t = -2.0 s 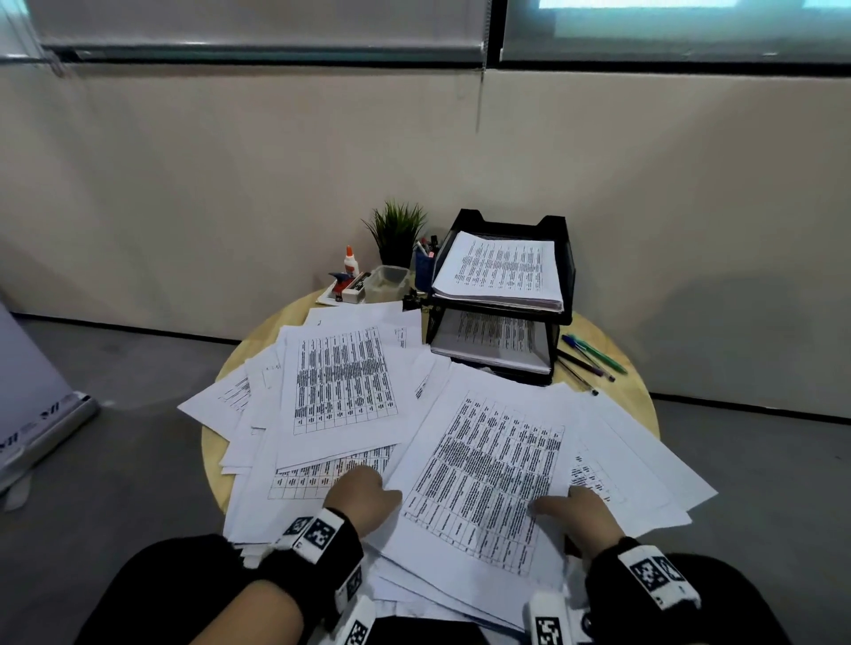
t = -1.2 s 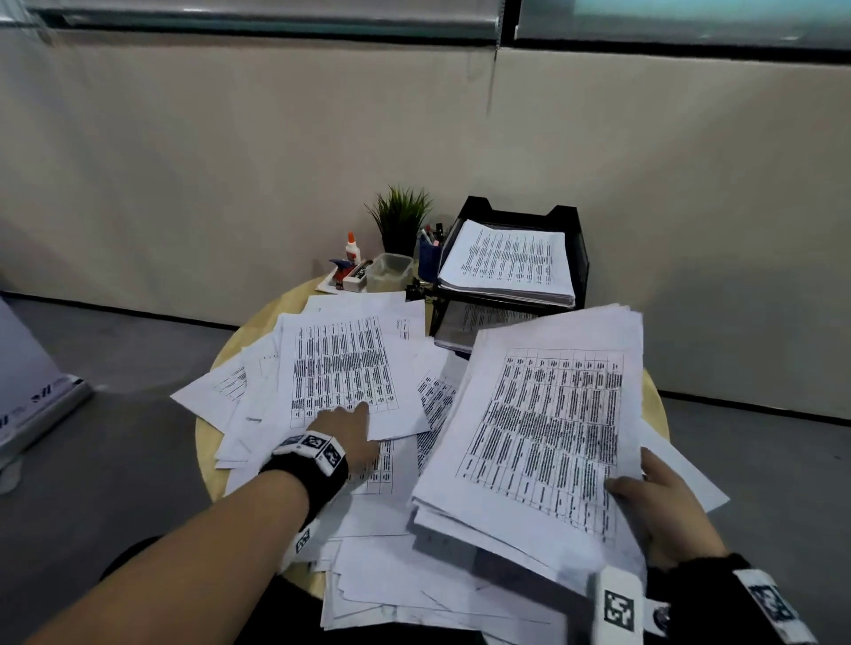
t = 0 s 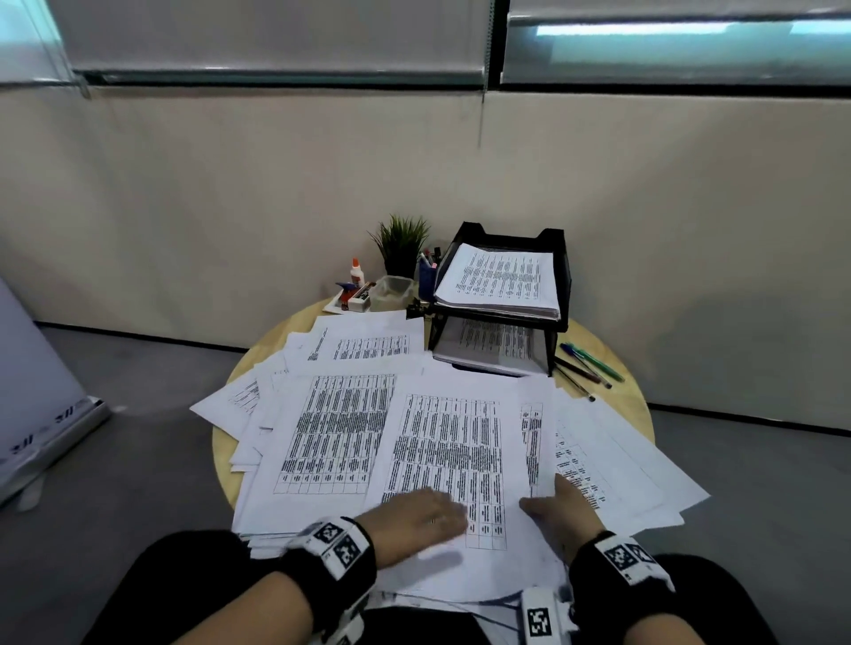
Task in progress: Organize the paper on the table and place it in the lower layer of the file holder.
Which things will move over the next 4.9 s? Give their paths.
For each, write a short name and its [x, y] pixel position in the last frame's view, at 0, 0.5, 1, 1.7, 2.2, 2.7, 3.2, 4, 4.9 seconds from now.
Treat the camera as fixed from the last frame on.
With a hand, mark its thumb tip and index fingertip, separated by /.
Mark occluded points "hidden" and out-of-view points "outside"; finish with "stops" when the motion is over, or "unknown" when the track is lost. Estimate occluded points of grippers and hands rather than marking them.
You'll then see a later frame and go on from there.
stack of printed papers: [465, 476] [471, 481] [473, 479] [480, 480] [493, 479] [476, 484] [474, 456] [467, 296] [487, 328]
printed paper sheet: [448, 471] [464, 472] [465, 470] [475, 473] [503, 478] hidden hidden hidden hidden
printed paper sheet: [335, 435] [345, 430] [351, 433] [321, 330] [405, 448] [481, 486] [477, 463] [465, 311] [487, 347]
left hand: [464, 522]/[468, 504] [329, 474]/[270, 457] [292, 472]/[277, 455] [251, 365]/[252, 358] [332, 454]/[337, 453] [390, 500]/[394, 491] [401, 441]/[395, 466] [400, 297]/[390, 285] [410, 303]/[399, 291]
right hand: [524, 510]/[519, 491] [533, 494]/[536, 480] [540, 504]/[546, 492] [573, 502]/[563, 489] [557, 503]/[553, 491] [529, 504]/[532, 492] [544, 485]/[535, 459] [536, 311]/[537, 293] [546, 340]/[548, 322]

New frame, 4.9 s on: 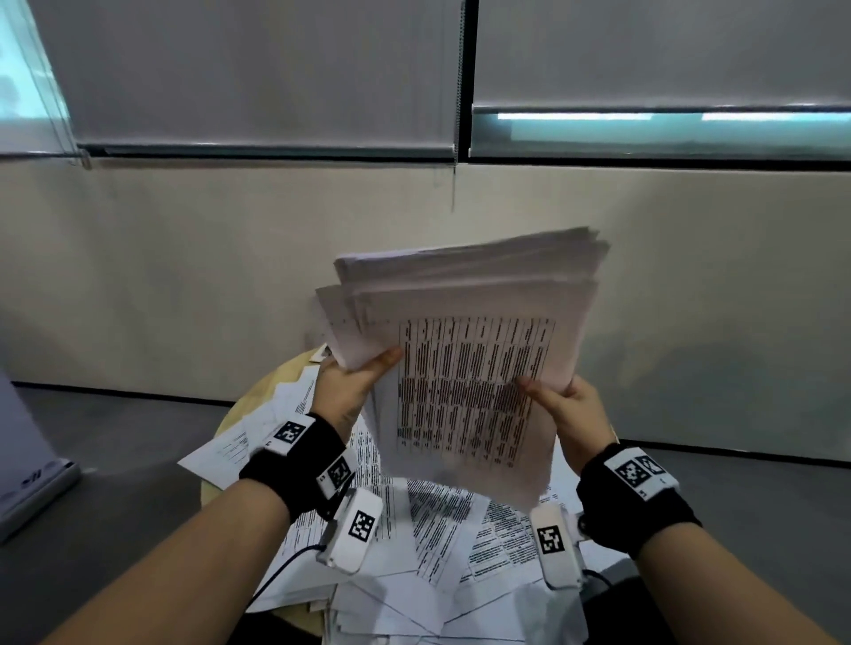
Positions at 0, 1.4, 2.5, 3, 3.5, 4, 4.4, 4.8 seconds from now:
stack of printed papers: [465, 372] [451, 410] [463, 426] [473, 390] stops
printed paper sheet: [465, 388] [451, 410] [463, 428] hidden hidden hidden hidden hidden
left hand: [397, 352]/[388, 341] [408, 450]/[399, 446] [408, 473]/[423, 457] [429, 407]/[430, 400] [428, 398]/[421, 399] [430, 439]/[422, 430] [456, 527]/[413, 492] [474, 579]/[437, 502]
right hand: [517, 381]/[519, 365] [491, 463]/[490, 459] [521, 471]/[503, 452] [521, 435]/[516, 435] [511, 420]/[510, 420] [519, 452]/[521, 455] [499, 531]/[515, 524] [549, 544]/[582, 533]

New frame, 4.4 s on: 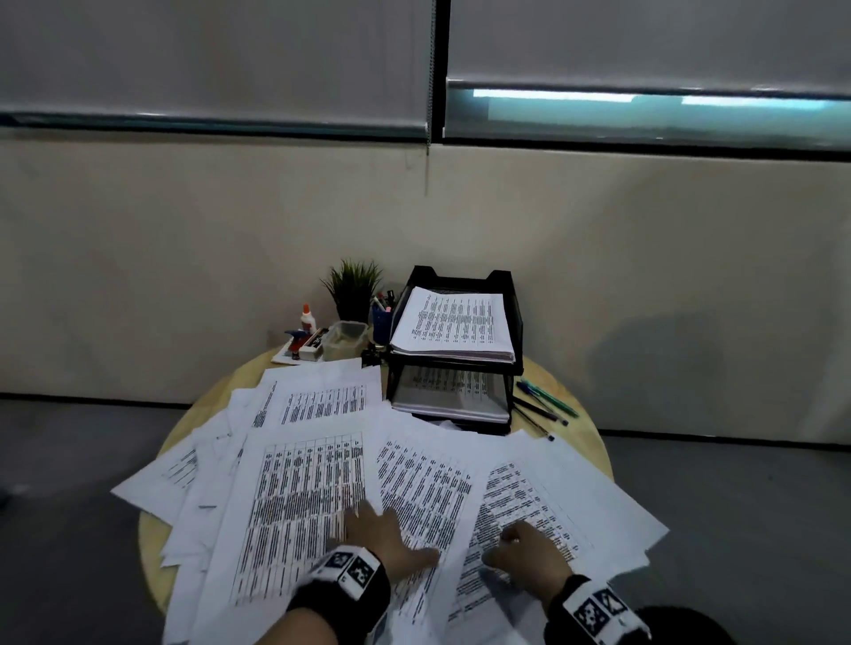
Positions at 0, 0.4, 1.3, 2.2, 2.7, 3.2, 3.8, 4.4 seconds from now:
stack of printed papers: [425, 505] [425, 505] [434, 510] [430, 520] [437, 550] [432, 544] [443, 545] [459, 546]
left hand: [437, 555]/[388, 512] [458, 616]/[415, 524] [462, 608]/[419, 528] [383, 566]/[349, 521] [400, 519]/[392, 530] [442, 537]/[419, 526] [371, 542]/[359, 549] [358, 510]/[344, 523]
right hand: [485, 556]/[501, 546] [539, 567]/[572, 550] [541, 531]/[588, 524] [535, 555]/[520, 516] [521, 546]/[549, 489] [518, 526]/[558, 508] [500, 561]/[514, 524] [534, 567]/[546, 543]

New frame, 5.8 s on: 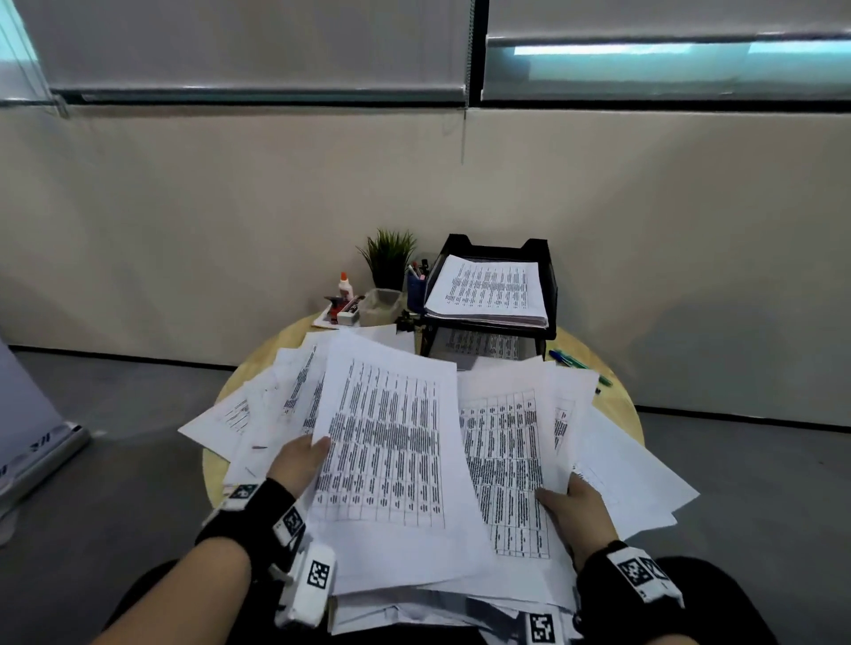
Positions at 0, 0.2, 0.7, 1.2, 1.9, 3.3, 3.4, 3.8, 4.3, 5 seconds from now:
stack of printed papers: [505, 479] [496, 484] [457, 499] [490, 491] [484, 482] [454, 485] [452, 474] [426, 498] stops
printed paper sheet: [349, 395] [349, 395] [349, 395] [352, 393] [360, 392] [456, 472] [451, 459] [421, 481] [412, 483] [411, 481]
printed paper sheet: hidden hidden hidden hidden hidden [576, 472] [576, 472] [576, 472] [548, 480] [557, 471]
printed paper sheet: [386, 452] [409, 474] [453, 499] [490, 488] [483, 478] hidden hidden hidden hidden hidden
left hand: [328, 437]/[325, 444] [351, 453]/[346, 452] [380, 484]/[380, 483] [384, 481]/[363, 425] [350, 412]/[350, 390] [405, 486]/[402, 487] [394, 478]/[386, 486] [387, 508]/[374, 489] [370, 519]/[369, 494] [366, 510]/[368, 495]
right hand: [541, 497]/[534, 476] [525, 496]/[521, 482] [503, 511]/[508, 499] [545, 502]/[539, 489] [539, 494]/[531, 480] [494, 521]/[491, 499] [497, 510]/[493, 489] [508, 500]/[512, 489] [588, 505]/[611, 517] [603, 492]/[604, 502]

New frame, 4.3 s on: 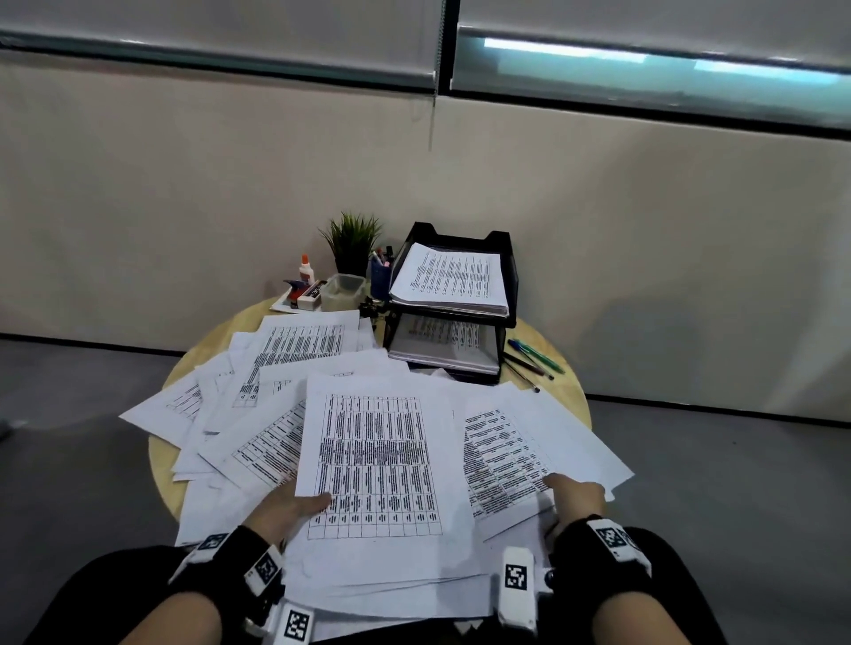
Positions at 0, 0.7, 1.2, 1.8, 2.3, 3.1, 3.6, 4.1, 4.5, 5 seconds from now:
stack of printed papers: [383, 481] [383, 481] [388, 478] [391, 492] [404, 492] [423, 450] [438, 327] [425, 356] [431, 348] [429, 364]
printed paper sheet: [375, 465] [374, 464] [378, 462] [336, 463] hidden hidden hidden hidden hidden hidden
printed paper sheet: [505, 459] [516, 448] [570, 381] [433, 473] [404, 478] [424, 446] hidden hidden hidden hidden
left hand: [331, 502]/[330, 478] [327, 494]/[329, 479] [337, 495]/[337, 485] [334, 480]/[334, 487] [350, 495]/[353, 495] [371, 480]/[366, 445] [367, 324]/[359, 316] [352, 309]/[345, 303] [364, 308]/[361, 298] [365, 303]/[358, 289]
right hand: [540, 483]/[560, 493] [554, 469]/[556, 478] [642, 396]/[632, 383] [498, 455]/[487, 446] [464, 483]/[479, 449] [470, 456]/[465, 427] [478, 355]/[487, 328] [465, 342]/[471, 323] [465, 333]/[475, 315] [501, 302]/[511, 243]

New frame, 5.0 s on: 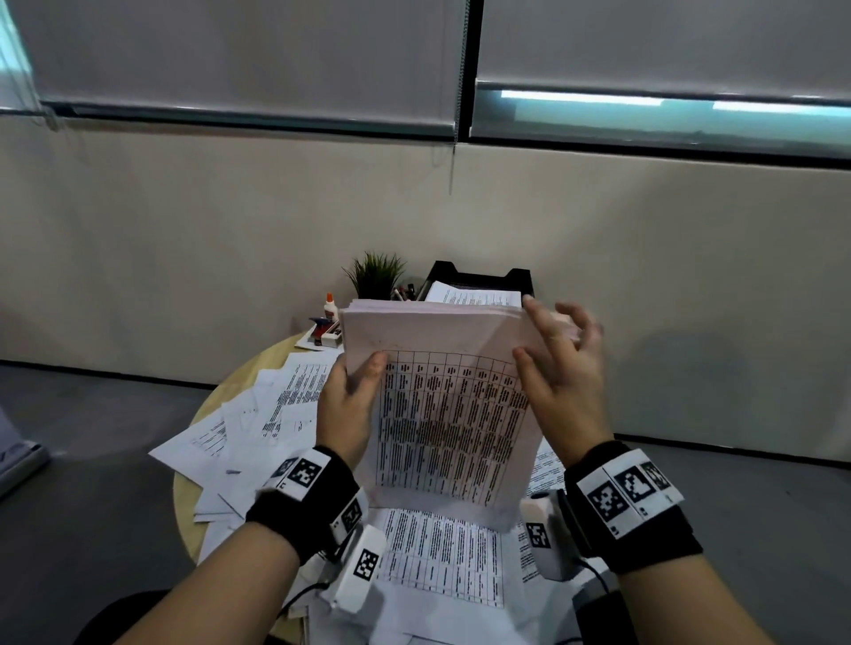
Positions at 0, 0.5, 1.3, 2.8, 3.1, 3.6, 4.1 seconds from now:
stack of printed papers: [445, 412] [449, 415] [460, 420] [449, 413] [446, 477] [457, 460] [465, 399]
left hand: [383, 350]/[377, 336] [376, 359]/[384, 356] [404, 395]/[400, 381] [413, 435]/[396, 448] [414, 477]/[406, 454] [381, 535]/[409, 500] [414, 433]/[425, 414]
right hand: [518, 350]/[527, 293] [517, 362]/[566, 311] [533, 371]/[603, 310] [486, 473]/[483, 470] [485, 527]/[485, 516] [486, 496]/[492, 496] [510, 446]/[519, 439]

